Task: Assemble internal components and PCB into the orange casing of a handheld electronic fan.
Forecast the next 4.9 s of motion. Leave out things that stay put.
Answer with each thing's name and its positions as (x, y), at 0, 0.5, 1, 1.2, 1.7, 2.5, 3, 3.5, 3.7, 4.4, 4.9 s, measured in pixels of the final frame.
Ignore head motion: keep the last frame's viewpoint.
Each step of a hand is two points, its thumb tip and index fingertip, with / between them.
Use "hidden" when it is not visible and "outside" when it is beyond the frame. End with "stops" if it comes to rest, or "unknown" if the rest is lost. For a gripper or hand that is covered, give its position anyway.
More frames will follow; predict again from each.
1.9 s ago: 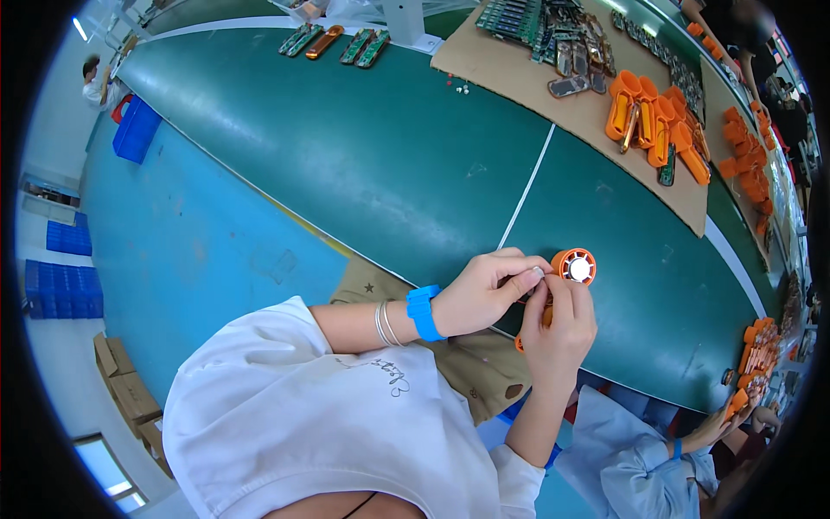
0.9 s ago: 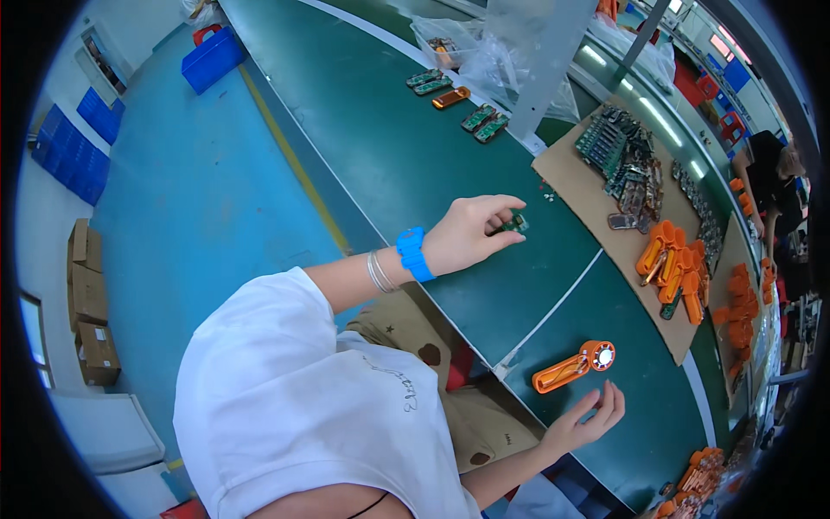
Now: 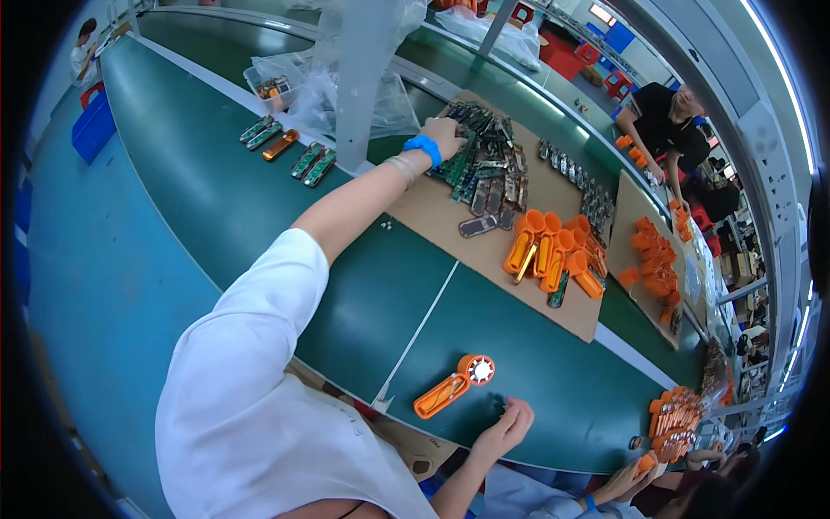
copper cover with circuit board: hidden hidden (592, 178) (460, 287) (389, 373) (404, 385) (410, 392) (423, 393) (425, 392) (434, 391) (438, 389)
left hand: (461, 141)/(455, 135) (379, 346)/(397, 306) (384, 351)/(398, 305) (392, 346)/(405, 291) (390, 377)/(406, 340) (407, 381)/(424, 353) (414, 393)/(432, 361) (425, 401)/(443, 369) (427, 402)/(445, 370) (424, 405)/(451, 372) (428, 399)/(455, 367)
right hand: (519, 405)/(513, 401) (593, 210)/(599, 214) (587, 192)/(591, 200) (476, 318)/(482, 307) (432, 410)/(465, 405) (460, 398)/(462, 383) (451, 390)/(452, 383) (452, 388)/(454, 384) (451, 387)/(454, 384) stops

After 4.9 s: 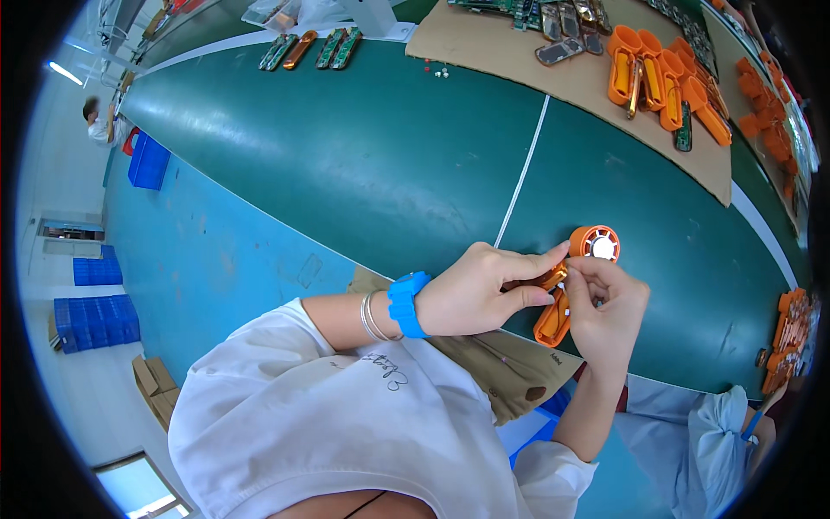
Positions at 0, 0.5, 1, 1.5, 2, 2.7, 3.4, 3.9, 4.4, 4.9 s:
copper cover with circuit board: (550, 280) (531, 282) (534, 288) (536, 286) (542, 284) (528, 283) (535, 286) (540, 278) (541, 276) (545, 311)
left hand: (538, 297)/(570, 245) (537, 284)/(554, 241) (537, 294)/(559, 249) (535, 300)/(560, 253) (538, 302)/(566, 256) (534, 287)/(554, 244) (535, 297)/(560, 253) (535, 295)/(563, 249) (539, 294)/(565, 247) (557, 296)/(578, 263)
right hand: (573, 268)/(569, 267) (588, 285)/(582, 280) (572, 283)/(569, 280) (569, 285)/(568, 281) (567, 284)/(567, 285) (569, 299)/(567, 293) (567, 290)/(567, 287) (564, 285)/(565, 285) (558, 278)/(559, 281) (506, 335)/(566, 313)

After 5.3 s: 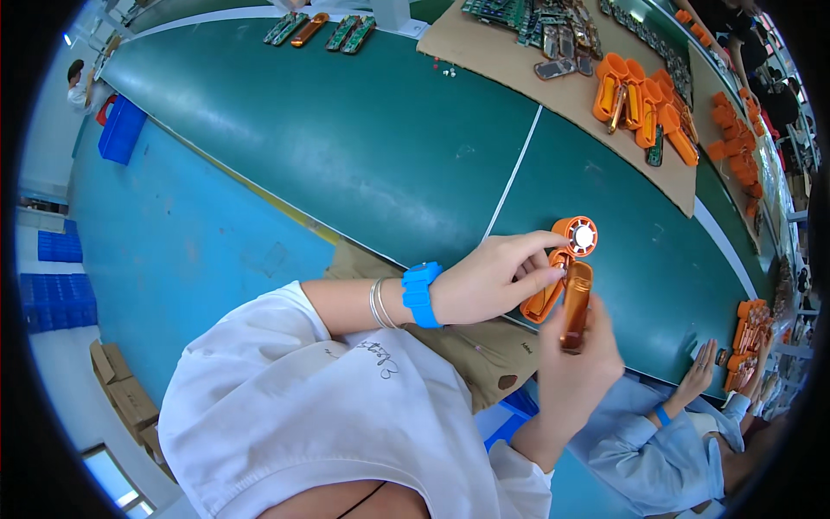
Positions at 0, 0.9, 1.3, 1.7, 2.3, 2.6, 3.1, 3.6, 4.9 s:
orange handheld fan casing: (560, 266) (561, 268) (561, 266) (563, 264) (565, 264) (563, 252) (549, 281) (537, 281) (526, 281)
copper cover with circuit board: (575, 306) (580, 305) (577, 305) (567, 291) (562, 286) (560, 276) (560, 302) (546, 306) (537, 322)
left hand: (552, 280)/(568, 251) (517, 300)/(557, 278) (517, 302)/(550, 278) (525, 305)/(550, 278) (523, 300)/(545, 269) (518, 280)/(529, 239) (546, 306)/(562, 259) (526, 306)/(547, 261) (525, 307)/(538, 220)
right hand: (559, 309)/(591, 294) (567, 322)/(589, 308) (563, 319)/(588, 305) (549, 302)/(577, 293) (544, 291)/(570, 291) (543, 281)/(567, 274) (538, 328)/(565, 303) (520, 325)/(546, 302) (535, 354)/(567, 313)

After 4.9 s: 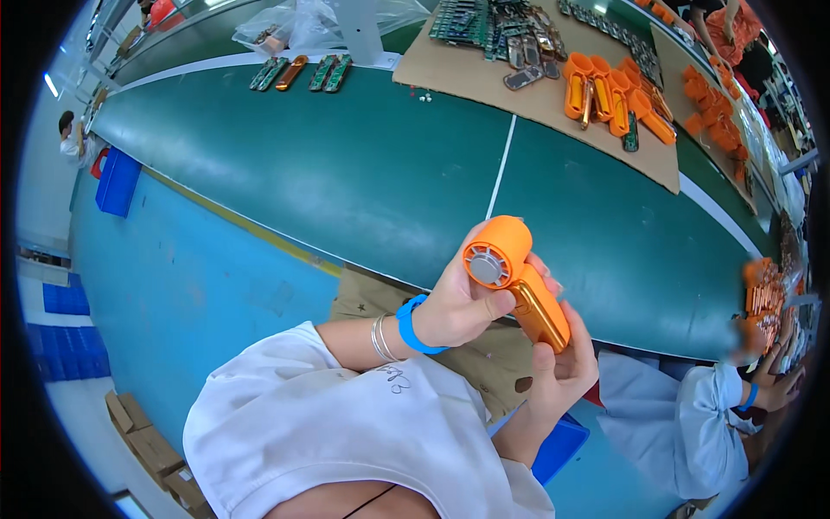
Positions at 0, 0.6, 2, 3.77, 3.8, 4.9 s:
orange handheld fan casing: (519, 279) (504, 278) (572, 298) (727, 330) (727, 336) (724, 306)
left hand: (519, 302)/(522, 221) (512, 296)/(513, 214) (529, 341)/(553, 298) (468, 474)/(518, 479) (445, 494)/(482, 506) outside
right hand: (538, 346)/(565, 305) (522, 338)/(551, 301) (552, 338)/(575, 296) (722, 320)/(721, 316) (724, 328)/(725, 323) (722, 313)/(732, 310)

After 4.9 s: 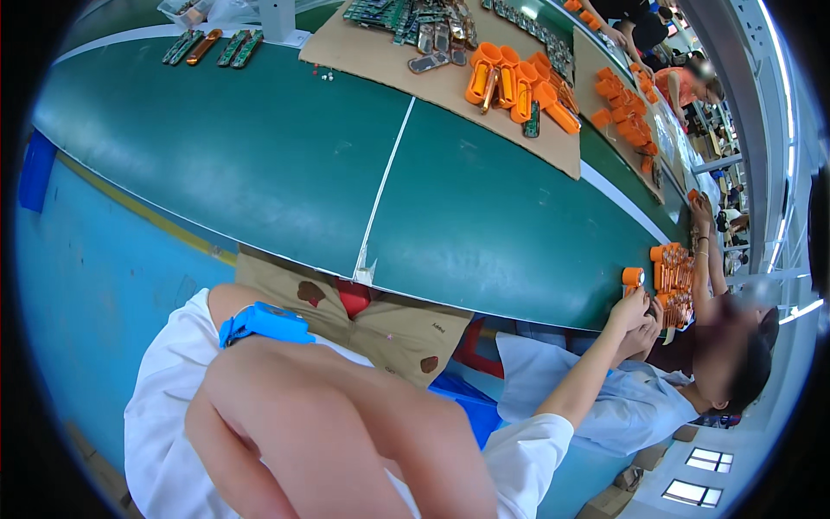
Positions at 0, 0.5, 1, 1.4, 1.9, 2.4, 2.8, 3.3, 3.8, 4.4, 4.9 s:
orange handheld fan casing: (632, 283) (665, 314) stops
left hand: outside outside (272, 491)/(323, 480) outside (295, 464)/(412, 484) (232, 427)/(343, 486) (331, 475)/(384, 470) (301, 469)/(368, 462) (307, 473)/(397, 471) (371, 248)/(400, 216) (335, 244)/(345, 215)
right hand: (630, 295)/(641, 292) (568, 238)/(584, 229) (562, 242)/(567, 242) (561, 243)/(562, 246) (561, 244)/(563, 247) (562, 245)/(564, 248) (562, 244)/(563, 249) (564, 245)/(565, 248) (563, 245)/(564, 249) (558, 246)/(560, 247) (597, 151)/(597, 146)

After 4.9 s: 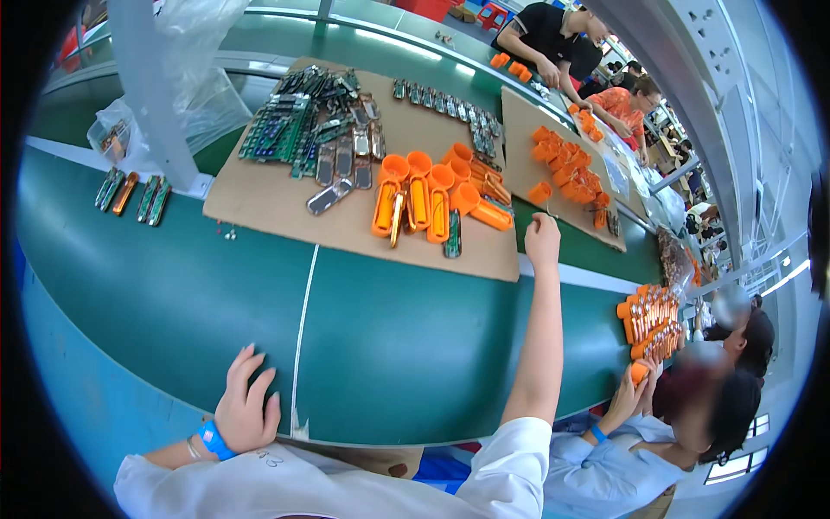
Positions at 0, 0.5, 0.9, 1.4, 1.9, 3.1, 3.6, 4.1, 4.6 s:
orange plastic fan shell: (539, 193) (543, 171) (560, 182) hidden hidden hidden hidden hidden hidden
left hand: (268, 401)/(269, 375) (259, 404)/(259, 388) (267, 408)/(260, 386) (273, 389)/(283, 368) (287, 358)/(303, 340) (282, 366)/(279, 362) (263, 357)/(260, 354) (255, 351)/(253, 345) (257, 355)/(256, 345)
right hand: (535, 223)/(534, 216) (536, 179)/(541, 179) (541, 190)/(548, 195) (402, 299)/(417, 279) (387, 294)/(394, 277) (396, 301)/(390, 288) (384, 311)/(381, 298) (368, 309)/(372, 293) (368, 311)/(370, 298)

